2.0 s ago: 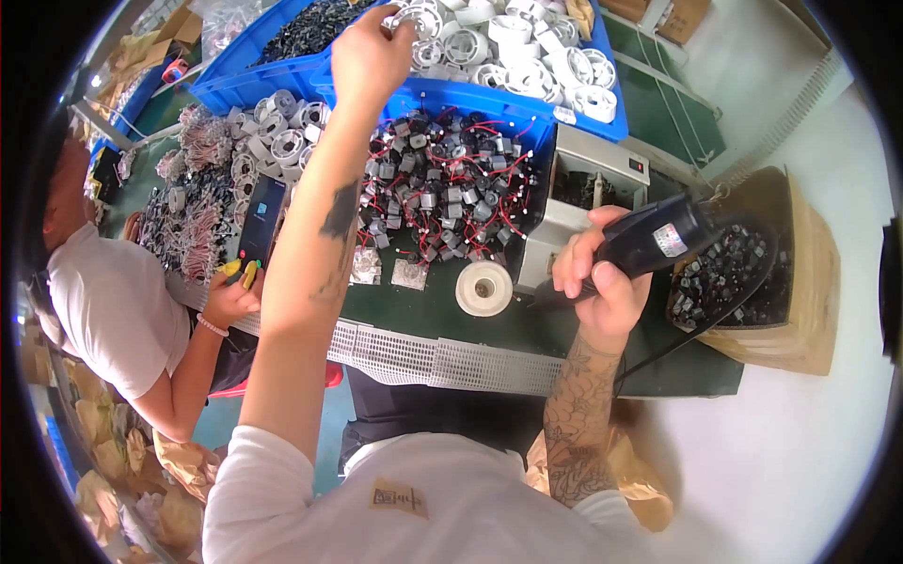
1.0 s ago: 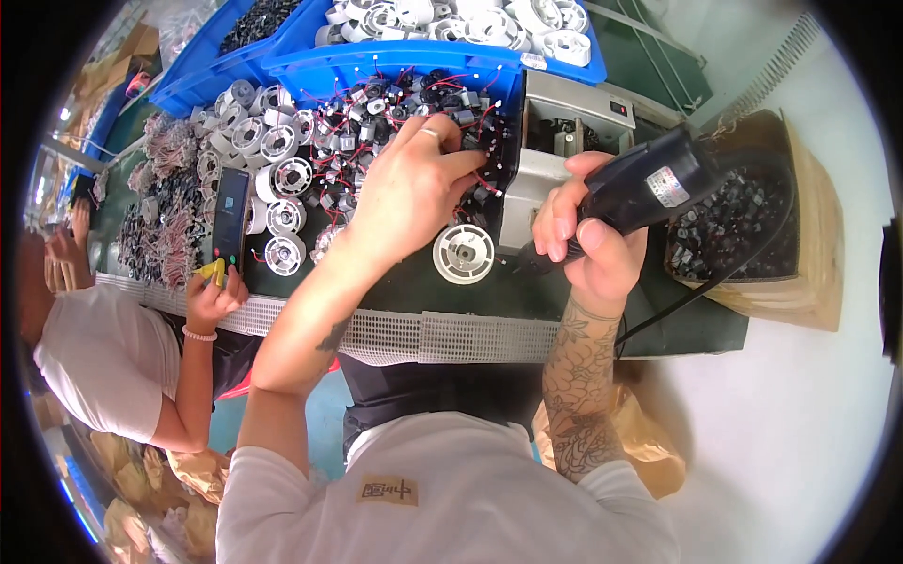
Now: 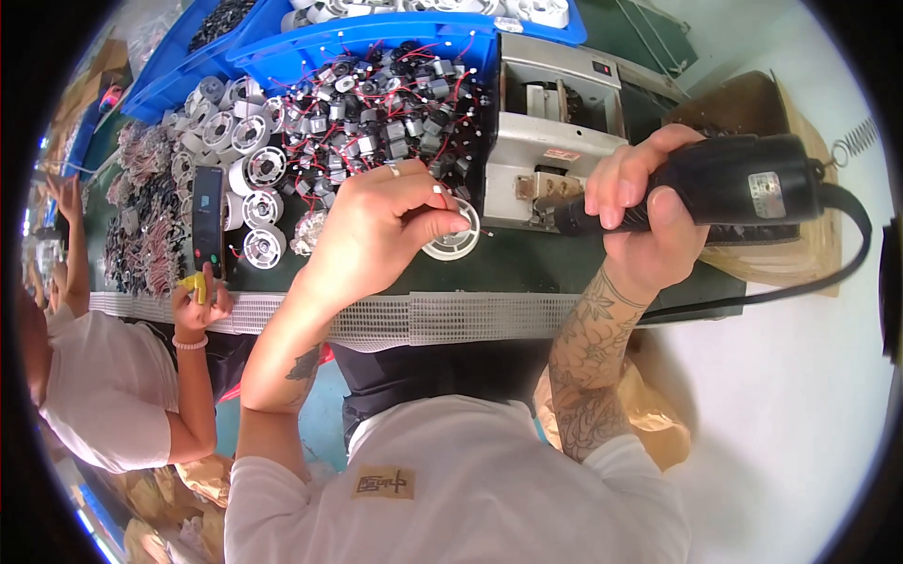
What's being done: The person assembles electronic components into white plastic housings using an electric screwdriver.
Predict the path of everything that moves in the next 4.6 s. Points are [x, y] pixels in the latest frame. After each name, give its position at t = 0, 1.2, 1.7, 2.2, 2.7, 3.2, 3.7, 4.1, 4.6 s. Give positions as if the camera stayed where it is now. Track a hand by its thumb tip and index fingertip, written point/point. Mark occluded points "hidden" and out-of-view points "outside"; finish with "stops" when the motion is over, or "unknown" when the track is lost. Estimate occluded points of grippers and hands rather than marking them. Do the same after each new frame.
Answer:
black electric screwdriver: [698, 186] [645, 176] [560, 168] [531, 176] [502, 177] [526, 194] [649, 179] [605, 161] [654, 175]
round white plastic housing: [449, 228] [444, 229] [451, 230] [455, 228] [455, 227] [465, 229] [213, 111] hidden hidden
small motor with red wires: [443, 223] [448, 229] [457, 229] [461, 227] [460, 226] [318, 155] [215, 113] hidden hidden
left hand: [453, 221]/[442, 208] [465, 216]/[479, 192] [463, 223]/[483, 192] [463, 219]/[476, 192] [466, 217]/[474, 190] [484, 227]/[487, 203] [198, 103]/[191, 106] outside [446, 258]/[459, 195]
right hand: [653, 199]/[657, 118] [663, 258]/[591, 82] [591, 250]/[521, 73] [569, 248]/[498, 86] [539, 237]/[475, 92] [508, 242]/[512, 110] [644, 223]/[607, 125] [604, 209]/[556, 128] [655, 236]/[600, 132]

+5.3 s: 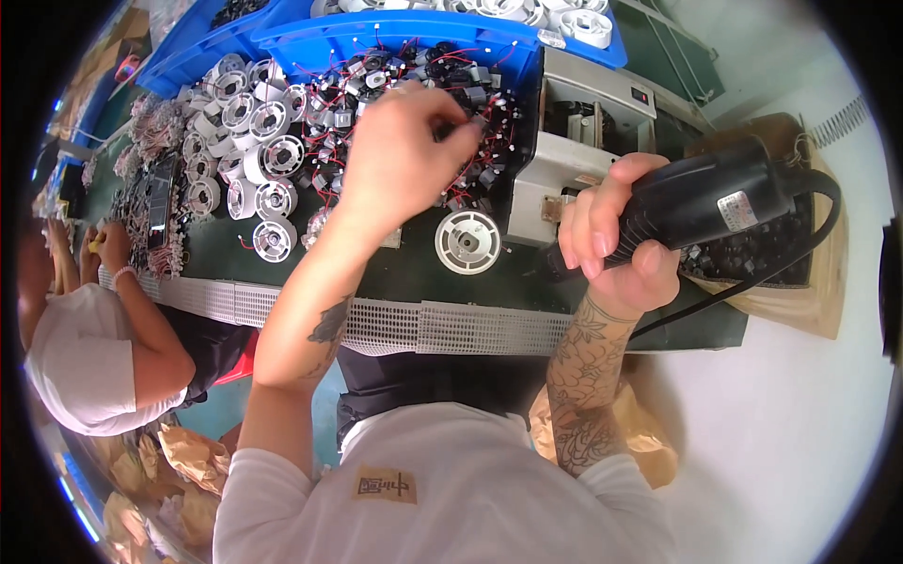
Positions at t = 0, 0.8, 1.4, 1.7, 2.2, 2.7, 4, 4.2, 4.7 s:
black electric screwdriver: [681, 204] [681, 204] [678, 202] [676, 201] [678, 201] [674, 201] [713, 230] [712, 229] [685, 247]
small motor with red wires: hidden [457, 129] [481, 140] [483, 143] [491, 139] [480, 127] [470, 239] [473, 244] [477, 242]
left hand: [470, 131]/[455, 121] [484, 127]/[468, 117] [496, 114]/[499, 118] [497, 111]/[500, 122] [483, 96]/[483, 102] [499, 89]/[500, 89] [464, 234]/[471, 206] [466, 241]/[454, 220] [479, 236]/[480, 213]
right hand: [663, 261]/[614, 152] [658, 265]/[610, 152] [655, 263]/[611, 153] [655, 261]/[610, 154] [648, 258]/[613, 153] [647, 253]/[610, 152] [703, 243]/[710, 150] [697, 242]/[703, 155] [683, 315]/[676, 162]

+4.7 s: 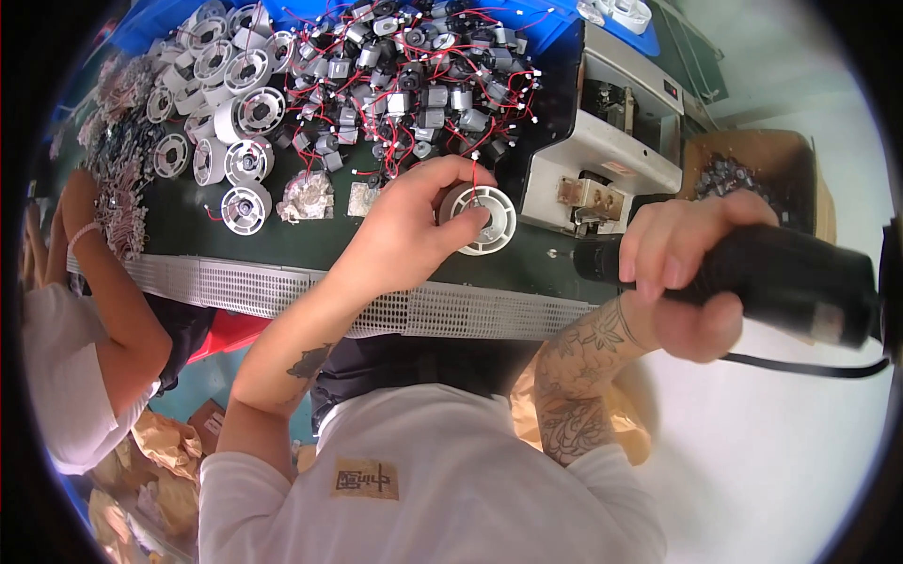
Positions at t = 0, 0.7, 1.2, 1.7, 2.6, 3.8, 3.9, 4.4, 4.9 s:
black electric screwdriver: [741, 271] [667, 225] [751, 280] [712, 222] [715, 215] [717, 221] [718, 222] [721, 212] [761, 255]
round white plastic housing: [481, 220] [475, 220] [418, 172] hidden hidden hidden hidden hidden hidden
small motor with red wires: [480, 220] [477, 220] [421, 172] hidden hidden hidden hidden hidden hidden
small motor with red wires: hidden hidden hidden hidden hidden [285, 145] [304, 178] [464, 212] [478, 222]
left hand: [483, 214]/[483, 188] [475, 219]/[485, 185] [395, 162]/[402, 141] outside [457, 213]/[515, 179] [278, 136]/[276, 131] [312, 145]/[305, 142] [475, 181]/[468, 178] [484, 214]/[480, 198]
right hand: [729, 335]/[744, 184] [630, 278]/[621, 106] [768, 327]/[775, 193] [692, 266]/[666, 147] [685, 249]/[676, 143] [697, 255]/[679, 140] [697, 261]/[678, 142] [690, 243]/[680, 139] [732, 249]/[747, 174]

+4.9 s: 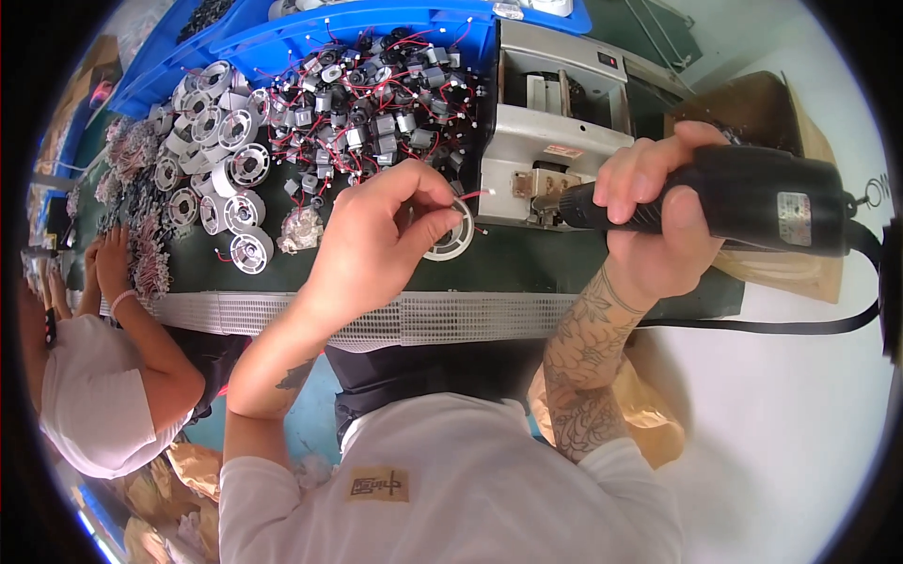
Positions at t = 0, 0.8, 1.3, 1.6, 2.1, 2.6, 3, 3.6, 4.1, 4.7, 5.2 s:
black electric screwdriver: [717, 199] [667, 187] [573, 170] [555, 169] [653, 168] [647, 183] [621, 151] [651, 170] [649, 164] [649, 158] [684, 173]
round white plastic housing: hidden hidden hidden hidden hidden hidden outside [441, 230] stops
small motor with red wires: hidden hidden hidden hidden hidden hidden hidden hidden hidden [401, 130] [447, 222]
left hand: [445, 221]/[438, 207] [449, 216]/[442, 190] [451, 216]/[447, 190] [455, 219]/[451, 192] [434, 206]/[427, 188] [170, 63]/[161, 67] outside [436, 219]/[437, 192] [417, 151]/[395, 136] [411, 70]/[417, 59] [454, 206]/[485, 181]
right hand: [673, 198]/[683, 116] [686, 273]/[627, 77] [515, 197]/[505, 67] [492, 204]/[485, 86] [703, 226]/[644, 72] [614, 233]/[599, 118] [565, 186]/[560, 106] [604, 214]/[592, 111] [589, 203]/[582, 115] [597, 193]/[586, 109] [649, 204]/[630, 107]

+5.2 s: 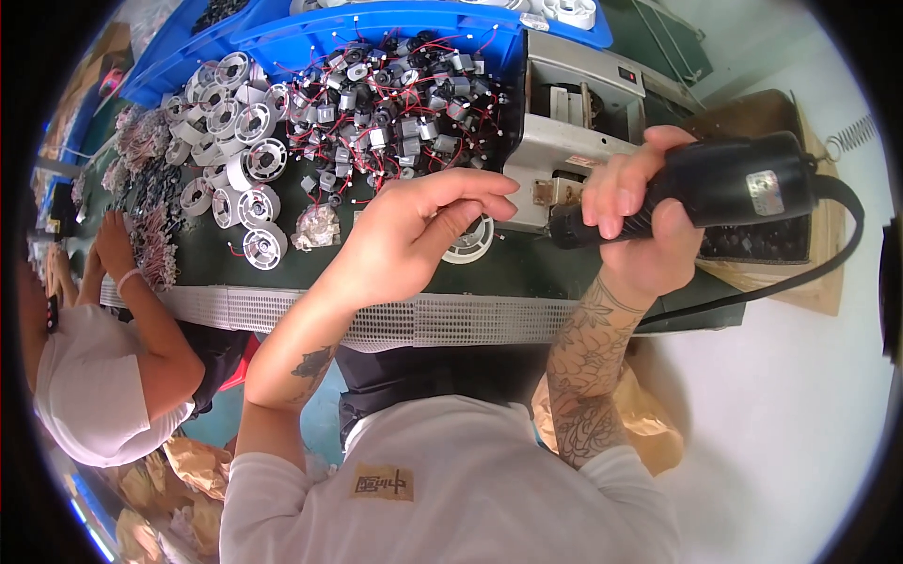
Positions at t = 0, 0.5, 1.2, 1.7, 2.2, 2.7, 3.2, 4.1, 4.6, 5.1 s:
black electric screwdriver: [698, 188] [717, 216] [704, 206] [614, 171] [594, 174] [661, 188] [626, 169] [659, 183] [657, 171] [664, 166]
round white plastic housing: [463, 233] [463, 233] [458, 229] [458, 229] [458, 227] [240, 117] hidden hidden hidden hidden
round white plastic housing: hidden hidden hidden hidden hidden hidden outside [462, 231] stops
small motor with red wires: [467, 226] [456, 228] [458, 229] [461, 231] [461, 228] [241, 116] hidden hidden hidden hidden
left hand: [474, 210]/[505, 187] [428, 237]/[412, 219] [460, 213]/[453, 187] [468, 223]/[464, 201] [469, 224]/[467, 199] [223, 101]/[217, 106] outside [474, 259]/[450, 198] [401, 94]/[414, 83] [435, 131]/[443, 115]
right hand: [667, 216]/[649, 123] [687, 221]/[696, 139] [697, 268]/[649, 102] [557, 205]/[543, 84] [522, 207]/[514, 101] [654, 218]/[626, 121] [570, 203]/[573, 126] [618, 217]/[609, 121] [600, 197]/[599, 121] [616, 194]/[610, 115]

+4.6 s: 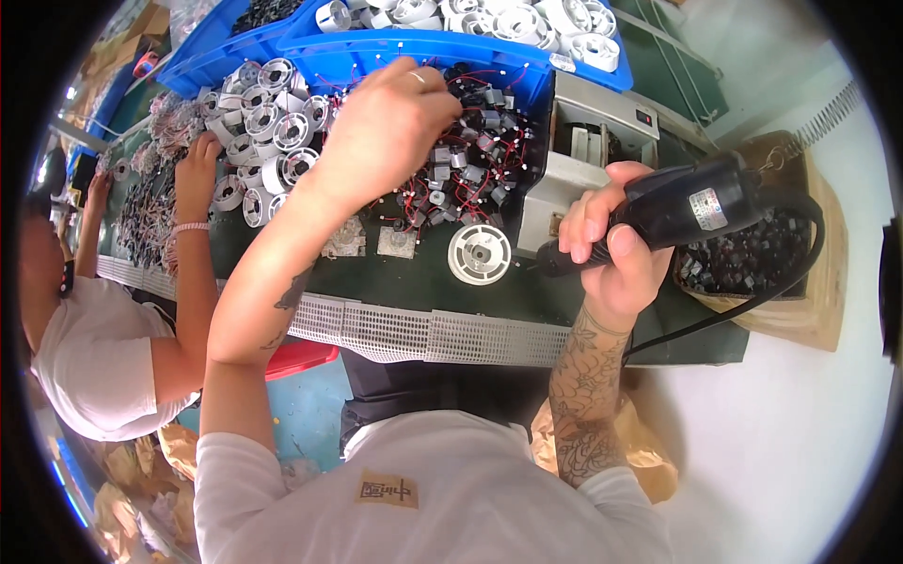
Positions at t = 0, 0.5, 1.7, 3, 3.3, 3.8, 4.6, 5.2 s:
black electric screwdriver: [663, 210] [670, 206] [637, 185] [665, 221] [672, 232] [698, 244] [698, 247] [622, 218]
small motor with red wires: hidden hidden hidden hidden [513, 120] [484, 253] stops
left hand: [437, 121]/[450, 111] [469, 160]/[476, 146] [555, 342]/[569, 333] [518, 78]/[496, 75] [523, 102]/[501, 94] [493, 252]/[495, 237] [484, 249]/[487, 227] [488, 250]/[489, 230]
right hand: [611, 232]/[615, 163] [625, 229]/[625, 158] [588, 230]/[587, 184] [635, 279]/[592, 188] [649, 287]/[607, 192] [677, 292]/[660, 188] [660, 264]/[675, 175] [592, 243]/[579, 128]

